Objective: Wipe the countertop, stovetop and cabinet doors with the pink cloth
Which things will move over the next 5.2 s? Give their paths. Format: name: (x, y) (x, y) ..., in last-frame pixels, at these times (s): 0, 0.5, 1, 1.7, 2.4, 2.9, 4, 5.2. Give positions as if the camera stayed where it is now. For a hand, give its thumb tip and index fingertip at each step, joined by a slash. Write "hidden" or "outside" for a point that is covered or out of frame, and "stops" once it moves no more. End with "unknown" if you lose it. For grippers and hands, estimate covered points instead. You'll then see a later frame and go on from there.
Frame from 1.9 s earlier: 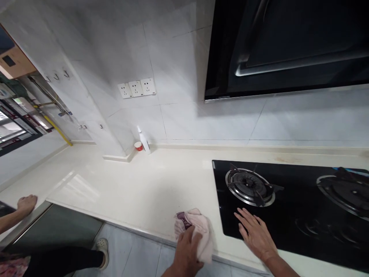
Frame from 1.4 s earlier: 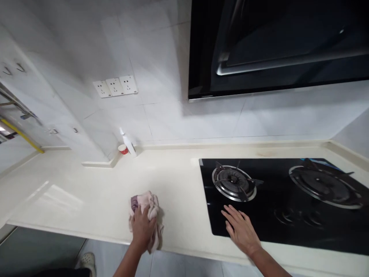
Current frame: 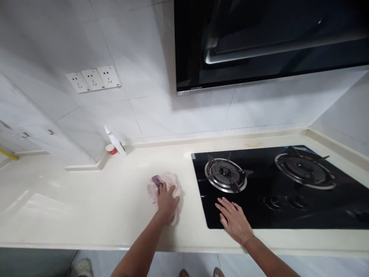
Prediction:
pink cloth: (165, 194) (191, 223) (145, 239) (205, 238) (143, 235) (133, 236) (186, 223) (181, 232)
left hand: (176, 199)/(173, 188) (201, 260)/(199, 238) (140, 264)/(150, 249) (218, 265)/(220, 247) (143, 254)/(148, 239) (136, 253)/(137, 234) (203, 239)/(201, 218) (194, 253)/(193, 239)

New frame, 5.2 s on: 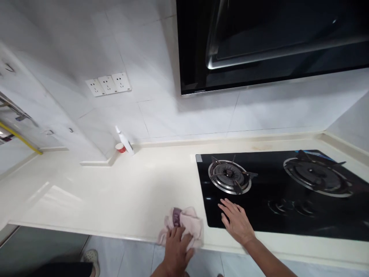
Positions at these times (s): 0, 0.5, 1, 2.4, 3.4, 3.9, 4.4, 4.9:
pink cloth: (182, 226) (163, 215) (167, 216) (177, 195) (164, 217) (157, 229) (173, 227) (189, 225)
left hand: (194, 247)/(193, 235) (163, 200)/(162, 196) (175, 226)/(173, 211) (186, 203)/(186, 195) unknown

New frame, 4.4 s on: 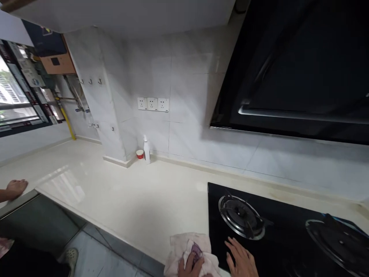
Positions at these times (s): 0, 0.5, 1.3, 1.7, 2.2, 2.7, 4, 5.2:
pink cloth: (173, 247) (190, 251) (204, 229) (215, 249) (243, 251) (181, 247) (277, 234) outside
right hand: (229, 254)/(225, 243) (182, 271)/(182, 246) (198, 235)/(198, 223) (222, 267)/(218, 254) (236, 263)/(233, 250) (176, 276)/(175, 264) (273, 228)/(278, 225) outside

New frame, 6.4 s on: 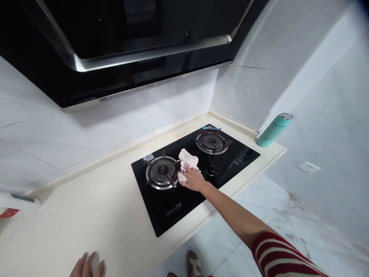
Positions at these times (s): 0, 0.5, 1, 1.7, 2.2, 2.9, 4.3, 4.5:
pink cloth: (188, 165) (179, 215) (240, 229) (239, 179) (222, 166) (202, 159) (218, 191) (238, 182)
right hand: (181, 183)/(183, 175) (191, 243)/(191, 239) (242, 212)/(240, 215) (234, 174)/(231, 168) (213, 160)/(209, 157) (192, 160)/(187, 153) (222, 200)/(216, 198) (234, 183)/(228, 183)

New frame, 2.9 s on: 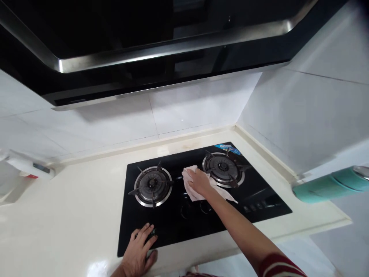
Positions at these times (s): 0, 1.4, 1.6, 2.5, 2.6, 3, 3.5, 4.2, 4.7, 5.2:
pink cloth: (201, 185) (201, 239) (233, 239) (222, 238) (215, 239) (288, 216) (190, 250) (228, 204) (253, 198) (263, 186)
right hand: (188, 182)/(187, 171) (201, 253)/(195, 246) (227, 238)/(219, 232) (214, 247)/(209, 230) (216, 253)/(209, 235) (280, 215)/(285, 206) (188, 271)/(185, 250) (220, 207)/(213, 191) (253, 202)/(245, 192) (258, 185)/(256, 175)

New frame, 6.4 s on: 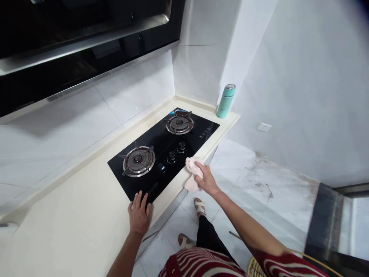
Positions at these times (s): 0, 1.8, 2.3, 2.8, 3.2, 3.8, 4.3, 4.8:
pink cloth: (194, 172) (210, 144) (228, 126) (217, 142) (182, 185) (157, 201) (166, 189) (143, 231)
right hand: (195, 178)/(193, 165) (212, 147)/(207, 141) (226, 127)/(224, 122) (214, 144)/(213, 137) (184, 200)/(175, 184) (162, 200)/(159, 186) (184, 166)/(186, 159) (185, 168)/(187, 161)

